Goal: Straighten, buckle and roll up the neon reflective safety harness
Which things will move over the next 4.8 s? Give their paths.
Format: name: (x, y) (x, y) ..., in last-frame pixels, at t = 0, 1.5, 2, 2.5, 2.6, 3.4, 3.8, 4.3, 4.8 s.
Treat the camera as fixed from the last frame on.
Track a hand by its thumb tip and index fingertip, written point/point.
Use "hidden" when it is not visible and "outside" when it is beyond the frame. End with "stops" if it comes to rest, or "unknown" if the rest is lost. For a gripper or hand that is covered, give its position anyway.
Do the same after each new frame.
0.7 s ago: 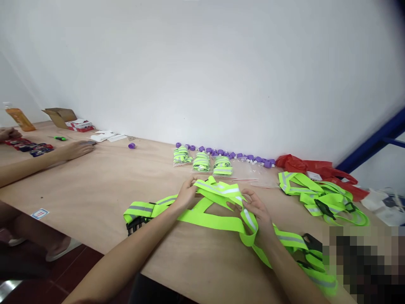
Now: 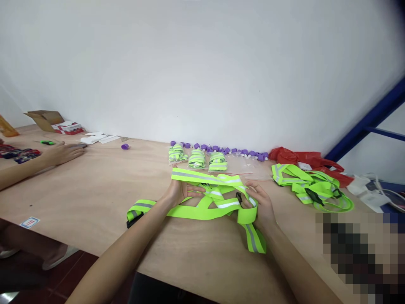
neon green reflective safety harness: (212, 198) (211, 192) (220, 197) (229, 201) (233, 201) (237, 204) (238, 204) (237, 214) (236, 220)
left hand: (179, 161)/(199, 174) (191, 157)/(193, 163) unknown
right hand: (245, 188)/(246, 186) (239, 194)/(233, 194) unknown

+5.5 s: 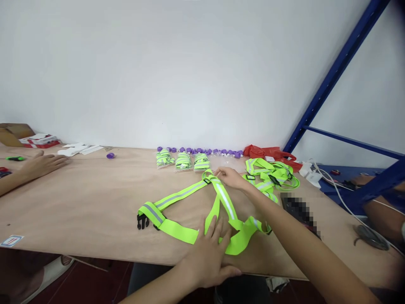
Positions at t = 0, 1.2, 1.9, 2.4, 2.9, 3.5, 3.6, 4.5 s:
neon green reflective safety harness: (215, 209) (212, 208) (213, 208) (209, 205) (209, 206) (204, 212) (201, 207) (199, 208)
left hand: (244, 274)/(235, 228) (228, 222)/(225, 204) (205, 184)/(213, 177) (212, 184)/(207, 164) (185, 153)/(183, 151) (192, 182)/(197, 178) (223, 230)/(233, 225) (230, 258)/(227, 253)
right hand: (219, 178)/(213, 179) (238, 211)/(239, 210) (233, 222)/(227, 209) (240, 223)/(226, 207) (238, 229)/(225, 212) (257, 211)/(260, 207) (247, 206)/(248, 197) (290, 195)/(297, 202)

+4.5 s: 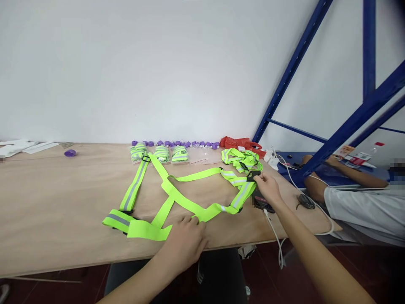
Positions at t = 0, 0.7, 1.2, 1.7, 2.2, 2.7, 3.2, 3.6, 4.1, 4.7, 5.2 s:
left hand: (205, 237)/(204, 235) (202, 229)/(201, 213) (199, 228)/(196, 214) (199, 226)/(201, 211) (200, 225)/(200, 214) (233, 195)/(232, 180) (230, 191)/(237, 187) (230, 195)/(234, 185) (223, 184)/(224, 180) (233, 211)/(227, 194) (240, 232)/(234, 209)
right hand: (255, 177)/(260, 183) (236, 181)/(238, 181) (248, 185)/(240, 178) (253, 188)/(241, 181) (255, 184)/(258, 186) (244, 184)/(242, 186) (241, 200)/(238, 189) (246, 197)/(239, 187) (239, 197)/(243, 184) (261, 187)/(254, 181) (240, 199)/(243, 186)

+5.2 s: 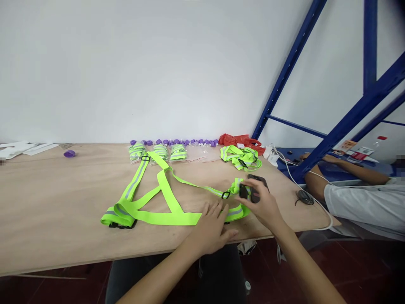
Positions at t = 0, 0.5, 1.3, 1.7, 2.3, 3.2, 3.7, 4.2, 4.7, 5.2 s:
left hand: (237, 229)/(231, 206) (209, 201)/(207, 201) (118, 229)/(123, 225) (118, 215)/(116, 213) (85, 209)/(72, 207) (36, 204)/(28, 208) (12, 209)/(19, 212) (48, 178)/(62, 172) (187, 230)/(193, 210) (178, 235)/(174, 218)
right hand: (237, 196)/(241, 183) (215, 211)/(219, 197) (206, 219)/(207, 207) (208, 218)/(210, 208) (213, 218)/(214, 208) (221, 216)/(221, 205) (221, 214)/(221, 203) (222, 213)/(222, 200) (216, 216)/(213, 200) (211, 220)/(209, 204)

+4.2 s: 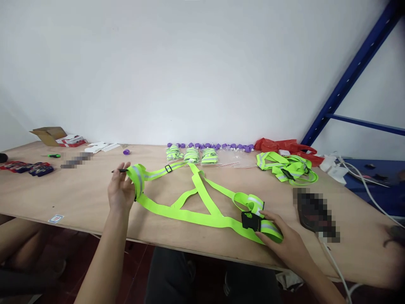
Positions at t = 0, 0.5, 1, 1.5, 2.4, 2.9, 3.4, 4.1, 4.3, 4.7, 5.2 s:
neon green reflective safety harness: (204, 198) (212, 205) (210, 207) (210, 208) (212, 206) (214, 210) (218, 211) (216, 215) stops
left hand: (118, 169)/(125, 165) (218, 236)/(225, 218) (208, 239)/(204, 221) (217, 242)/(216, 225) (219, 233)/(220, 212) (197, 237)/(202, 212) (178, 226)/(183, 214) (169, 233)/(176, 222) (171, 242)/(177, 224) (235, 278)/(238, 242) (235, 281)/(238, 242)
right hand: (258, 229)/(259, 214) (251, 231)/(248, 212) (245, 233)/(243, 215) (244, 236)/(241, 217) (246, 234)/(243, 214) (260, 245)/(255, 216) (273, 230)/(272, 218) (272, 246)/(267, 234) (270, 242)/(265, 235) (243, 199)/(241, 194) (242, 174)/(239, 171)

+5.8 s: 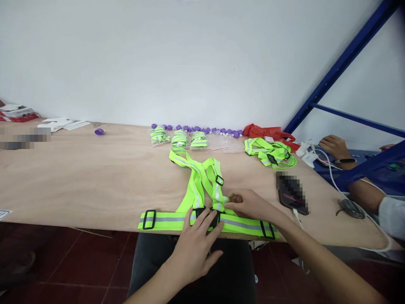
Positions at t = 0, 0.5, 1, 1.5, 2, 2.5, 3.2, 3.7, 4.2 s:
neon green reflective safety harness: (204, 198) (204, 198) (207, 198) (209, 197) (212, 199) stops
left hand: (223, 251)/(226, 223) (222, 250)/(226, 223) (220, 249)/(226, 223) (221, 250)/(227, 223) (228, 259)/(231, 227) (227, 257)/(230, 227) (225, 248)/(229, 227) (226, 229)/(228, 226) (224, 235)/(229, 227)
right hand: (225, 203)/(233, 207) (229, 196)/(219, 186) (235, 173)/(229, 178) (239, 153)/(238, 144) (226, 151)/(226, 150) (220, 160)/(218, 158) (227, 151)/(225, 148) (212, 153)/(215, 151) (193, 162)/(203, 162)

